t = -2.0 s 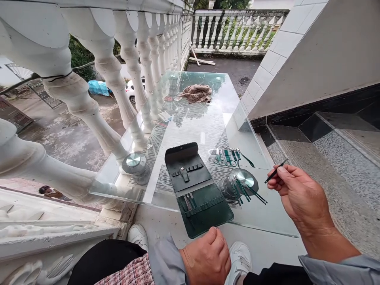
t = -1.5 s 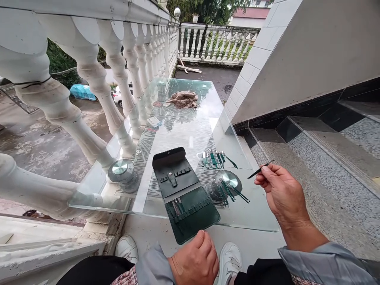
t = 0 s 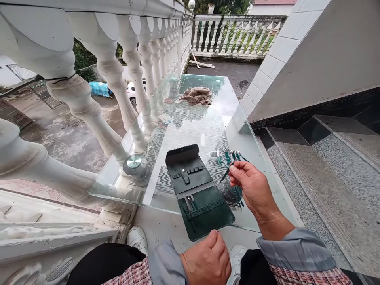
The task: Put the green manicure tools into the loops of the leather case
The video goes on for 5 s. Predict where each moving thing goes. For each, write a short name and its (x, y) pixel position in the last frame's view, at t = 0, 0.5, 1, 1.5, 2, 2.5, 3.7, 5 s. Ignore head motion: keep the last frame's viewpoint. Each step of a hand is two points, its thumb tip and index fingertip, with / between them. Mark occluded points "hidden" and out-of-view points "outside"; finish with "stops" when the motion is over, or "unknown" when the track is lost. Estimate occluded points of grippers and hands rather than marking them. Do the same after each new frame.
slim green manicure tool: (228, 171) (201, 194) (197, 197) (197, 200) (198, 203) stops
right hand: (229, 167)/(231, 167) (201, 188)/(202, 187) (197, 191)/(197, 190) (199, 199)/(200, 201) (201, 197)/(201, 200) (198, 192)/(196, 196) (248, 194)/(253, 201) (251, 192)/(254, 199)

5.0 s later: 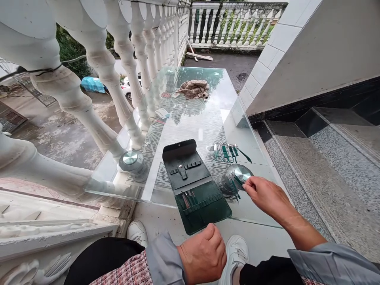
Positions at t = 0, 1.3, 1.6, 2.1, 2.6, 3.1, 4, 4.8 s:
slim green manicure tool: hidden (235, 180) (238, 179) (234, 184) (209, 189) (197, 190) (196, 196) (196, 197)
left hand: (225, 256)/(224, 244) (225, 257)/(224, 242) (226, 257)/(224, 243) (225, 257)/(223, 243) (224, 259)/(222, 247) (223, 260)/(221, 247) (222, 258)/(220, 247) (220, 248)/(221, 229)
right hand: (247, 184)/(250, 191) (245, 185)/(246, 190) (244, 183)/(248, 188) (232, 184)/(232, 180) (206, 184)/(211, 188) (196, 188)/(198, 191) (203, 198)/(202, 199) (205, 202)/(200, 201)

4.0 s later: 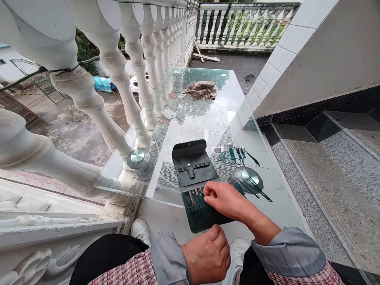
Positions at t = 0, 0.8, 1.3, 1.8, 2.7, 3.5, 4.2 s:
left hand: (228, 259)/(226, 248) (227, 249)/(228, 230) (224, 246)/(228, 229) (225, 244)/(229, 228) (224, 241)/(227, 224) (226, 244)/(229, 228) (227, 246)/(229, 229)
right hand: (210, 198)/(209, 200) (212, 202)/(207, 201) (213, 201)/(208, 200) (267, 180)/(267, 181) (246, 191)/(249, 194) (254, 192)/(251, 194) (245, 187)/(243, 186)

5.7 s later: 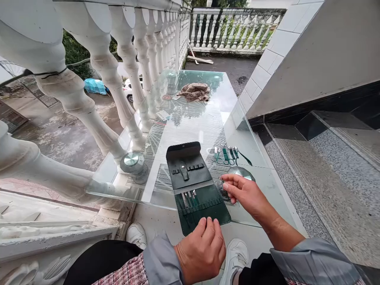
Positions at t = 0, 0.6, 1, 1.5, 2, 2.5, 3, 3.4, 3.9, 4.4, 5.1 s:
slim green manicure tool: (229, 187) (247, 179) (265, 176) (244, 180) (238, 183) (221, 181) (209, 190) (210, 196) (214, 192) (203, 190) (201, 198)
left hand: (222, 249)/(223, 232) (222, 251)/(223, 234) (221, 250)/(223, 233) (222, 250)/(224, 234) (222, 250)/(224, 234) (222, 251)/(223, 234) (221, 244)/(223, 234) (208, 220)/(207, 207) (214, 227)/(215, 220) (221, 250)/(222, 235) (222, 253)/(223, 237)
right hand: (223, 183)/(222, 181) (245, 172)/(245, 177) (262, 172)/(261, 176) (247, 182)/(247, 185) (248, 186)/(247, 191) (225, 184)/(222, 178) (207, 194)/(207, 189) (207, 199)/(211, 202) (215, 186)/(216, 190) (202, 185)/(204, 185) (206, 200)/(207, 202)

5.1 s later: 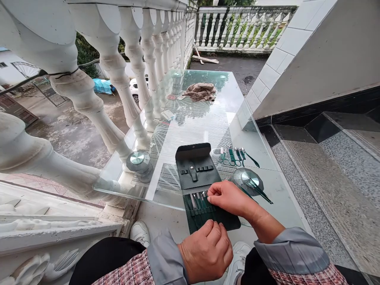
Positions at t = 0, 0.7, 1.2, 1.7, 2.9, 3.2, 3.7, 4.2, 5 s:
dark green leather case: (203, 188) (203, 188) (203, 188) (203, 188) (203, 188) (203, 188) (203, 188) (211, 190) (211, 186)
slim green manicure tool: hidden hidden (258, 187) (252, 184) (220, 193) (215, 192) (214, 200) (216, 201) (217, 198)
right hand: (212, 200)/(213, 203) (212, 195)/(207, 194) (263, 177)/(262, 178) (255, 189)/(253, 194) (219, 191)/(221, 190) (215, 192)/(216, 192) (219, 200)/(220, 204) (219, 192)/(217, 193) (228, 187)/(223, 188)

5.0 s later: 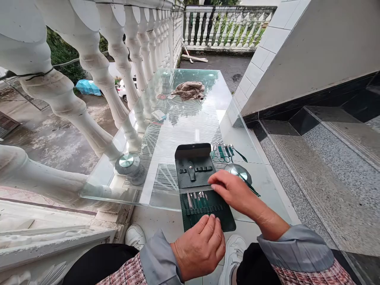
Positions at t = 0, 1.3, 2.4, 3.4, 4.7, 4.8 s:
thin green manicure pick: (245, 181) (243, 179) (242, 179) (214, 190) (208, 193) (208, 193)
left hand: (220, 249)/(225, 233) (220, 239)/(224, 223) stops
right hand: (216, 184)/(212, 186) (248, 188)/(245, 192) (246, 183)/(244, 182) (213, 186)/(212, 182) (210, 188)/(206, 176) (211, 188)/(207, 176)

